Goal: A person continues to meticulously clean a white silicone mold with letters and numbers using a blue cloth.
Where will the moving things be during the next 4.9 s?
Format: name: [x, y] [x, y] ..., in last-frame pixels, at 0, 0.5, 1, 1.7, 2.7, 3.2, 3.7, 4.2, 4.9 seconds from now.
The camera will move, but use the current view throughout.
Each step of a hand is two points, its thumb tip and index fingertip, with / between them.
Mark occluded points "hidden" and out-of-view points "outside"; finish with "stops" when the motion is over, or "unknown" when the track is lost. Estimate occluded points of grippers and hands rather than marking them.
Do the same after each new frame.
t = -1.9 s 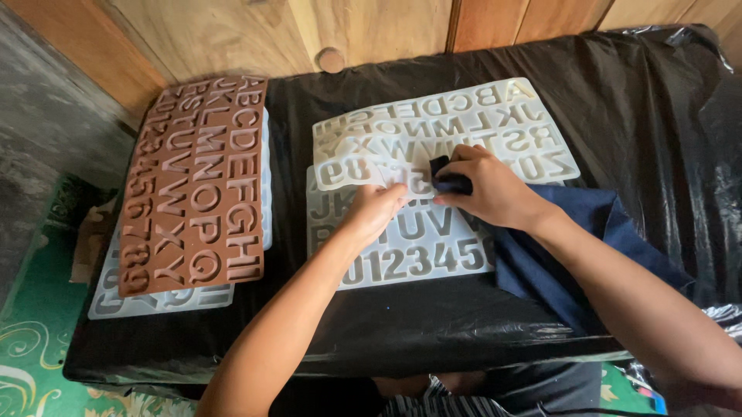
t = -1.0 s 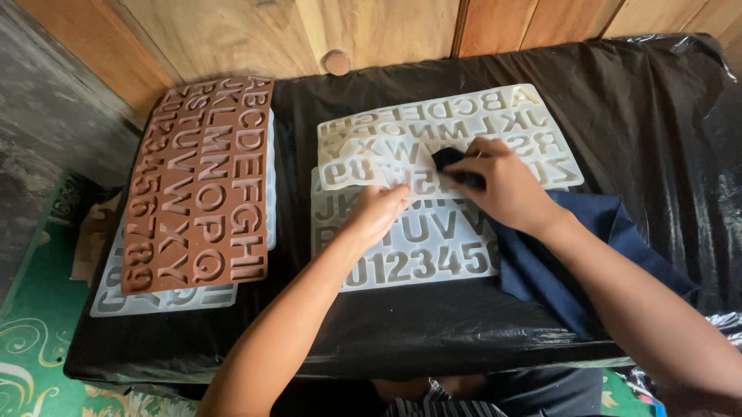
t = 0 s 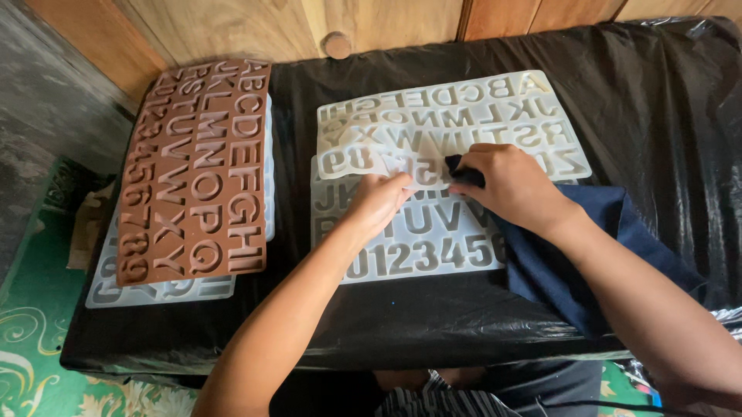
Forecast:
translucent white silicone alphabet mold: [446, 125] [446, 131] [448, 134] [446, 134] [422, 130] [419, 132] stops
dark blue cloth: [570, 261] [561, 255] [581, 239] [569, 258] [566, 263] [561, 269] stops
left hand: [404, 189]/[395, 175] [404, 190]/[394, 170] [415, 189]/[408, 169] [405, 188]/[401, 181] [439, 178]/[423, 152] [430, 180]/[422, 163] [415, 185]/[414, 193] [419, 186]/[411, 201] [427, 172]/[419, 159]
right hand: [457, 188]/[463, 176] [448, 183]/[465, 173] [459, 216]/[458, 199] [467, 185]/[462, 168] [472, 152]/[462, 140] [471, 179]/[460, 171] [450, 171]/[448, 151] [435, 178]/[437, 175] [432, 185]/[435, 181]

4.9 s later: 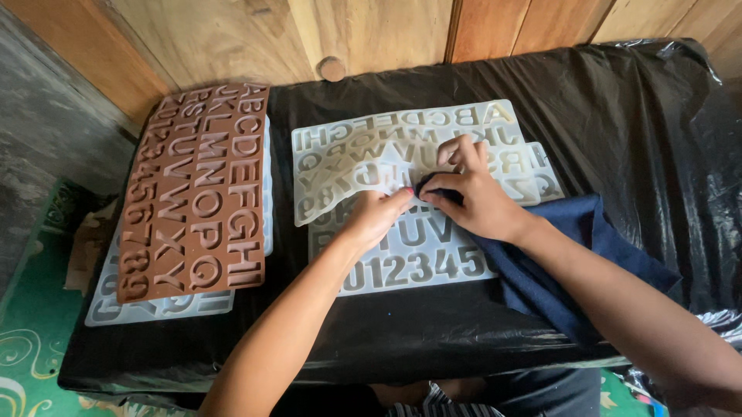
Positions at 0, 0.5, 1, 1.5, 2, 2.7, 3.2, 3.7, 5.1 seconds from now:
dark blue cloth: [547, 275] [543, 276] [542, 267] [552, 260] [541, 253] [538, 267] [539, 276] stops
left hand: [419, 183]/[412, 172] [413, 187]/[407, 179] [421, 185]/[411, 180] [421, 188]/[413, 183] [433, 184]/[419, 187] [418, 191]/[409, 196] [421, 191]/[413, 188] [418, 195]/[415, 186] [412, 197]/[408, 187]
right hand: [423, 195]/[426, 191] [442, 195]/[453, 193] [431, 175]/[428, 167] [471, 157]/[491, 138] [466, 146]/[484, 137] [442, 184]/[433, 163] [435, 187]/[419, 172] [446, 187]/[436, 183] [459, 201]/[441, 200]

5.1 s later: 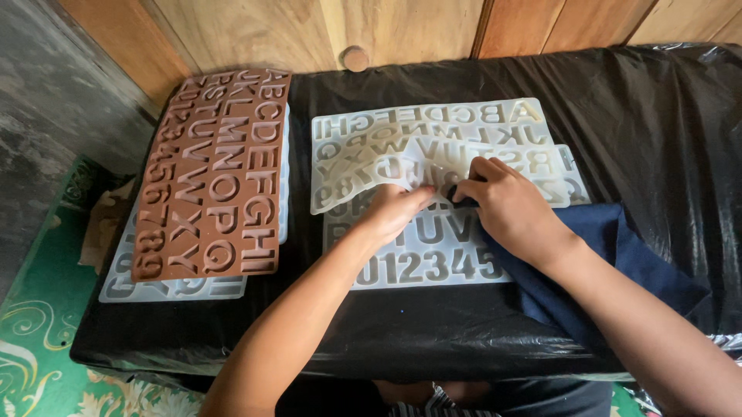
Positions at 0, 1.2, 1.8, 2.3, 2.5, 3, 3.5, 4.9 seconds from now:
dark blue cloth: [562, 285] [564, 274] [562, 279] [564, 275] [565, 275] [563, 266] [566, 261] [568, 263]
left hand: [431, 194]/[427, 184] [434, 191]/[428, 196] [434, 195]/[423, 217] [433, 197]/[421, 216] [432, 196]/[424, 210] [443, 198]/[430, 192] [448, 196]/[430, 184] [444, 182]/[452, 172]
right hand: [482, 200]/[463, 198] [471, 177]/[467, 172] [465, 164]/[454, 162] [456, 171]/[446, 173] [454, 184]/[442, 184] [493, 135]/[503, 126] [492, 157]/[481, 155] [479, 164]/[476, 152]

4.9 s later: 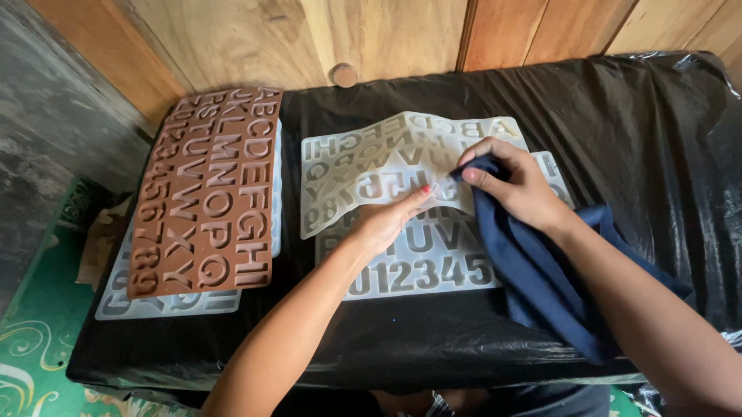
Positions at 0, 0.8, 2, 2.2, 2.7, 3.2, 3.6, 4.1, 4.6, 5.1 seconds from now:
dark blue cloth: [550, 266] [544, 281] [546, 268] [546, 267] [550, 275] [546, 272] [544, 279] [544, 279] [545, 280] [551, 279]
left hand: [430, 191]/[438, 182] [435, 188]/[431, 188] [432, 200]/[416, 181] [432, 202]/[414, 183] [429, 205]/[416, 182] [439, 203]/[422, 181] [443, 194]/[426, 183] [428, 207]/[417, 188] [433, 205]/[425, 189] [428, 204]/[419, 180]
right hand: [461, 174]/[458, 162] [436, 193]/[444, 185] [453, 174]/[450, 165] [447, 184]/[446, 174] [438, 187]/[438, 175] [455, 168]/[461, 154] [436, 198]/[445, 181] [450, 192]/[444, 197] [469, 192]/[461, 192] [452, 191]/[446, 180]

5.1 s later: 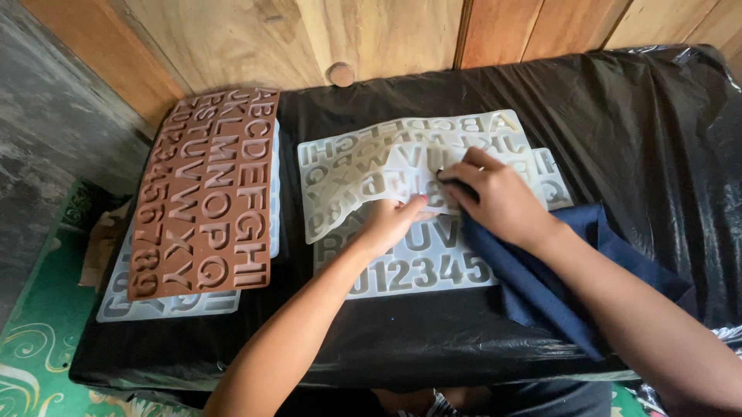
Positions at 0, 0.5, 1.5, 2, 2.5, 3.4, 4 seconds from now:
translucent white silicone alphabet mold: [414, 160] [397, 154] [405, 160] [404, 154] [422, 179] [426, 181] [431, 167]
dark blue cloth: [550, 278] [551, 277] [546, 283] [551, 277] [563, 272] [566, 253] [694, 213]
left hand: [427, 204]/[418, 180] [425, 173]/[413, 154] [432, 195]/[423, 171] [442, 187]/[417, 207] [345, 143]/[353, 103] [357, 193]/[350, 149] [354, 166]/[325, 127]
right hand: [449, 191]/[443, 180] [451, 200]/[443, 188] [448, 209]/[448, 209] [454, 197]/[458, 177] [503, 196]/[497, 176] [530, 167]/[546, 150] [648, 108]/[646, 83]

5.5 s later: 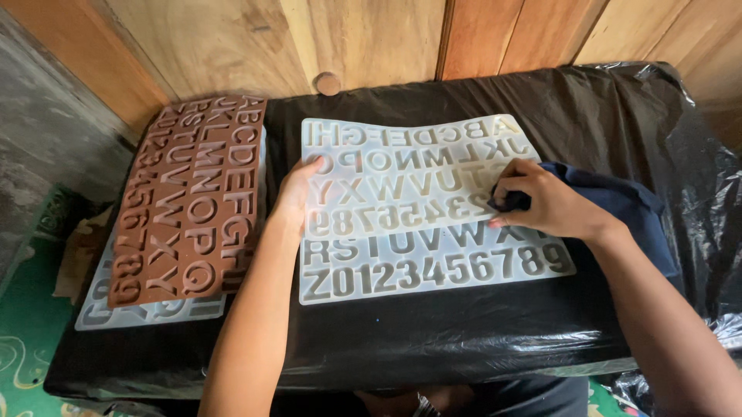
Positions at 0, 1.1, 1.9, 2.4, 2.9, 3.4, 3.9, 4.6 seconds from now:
dark blue cloth: [614, 206] [628, 208] [605, 232] [619, 208] [596, 226] [624, 205] [628, 202] [614, 220]
right hand: [494, 226]/[500, 206] [505, 202]/[505, 203] [528, 173]/[529, 164] [517, 186]/[520, 181] [549, 154]/[550, 145] [519, 186]/[513, 175] [527, 201]/[521, 189] [535, 196]/[521, 192]

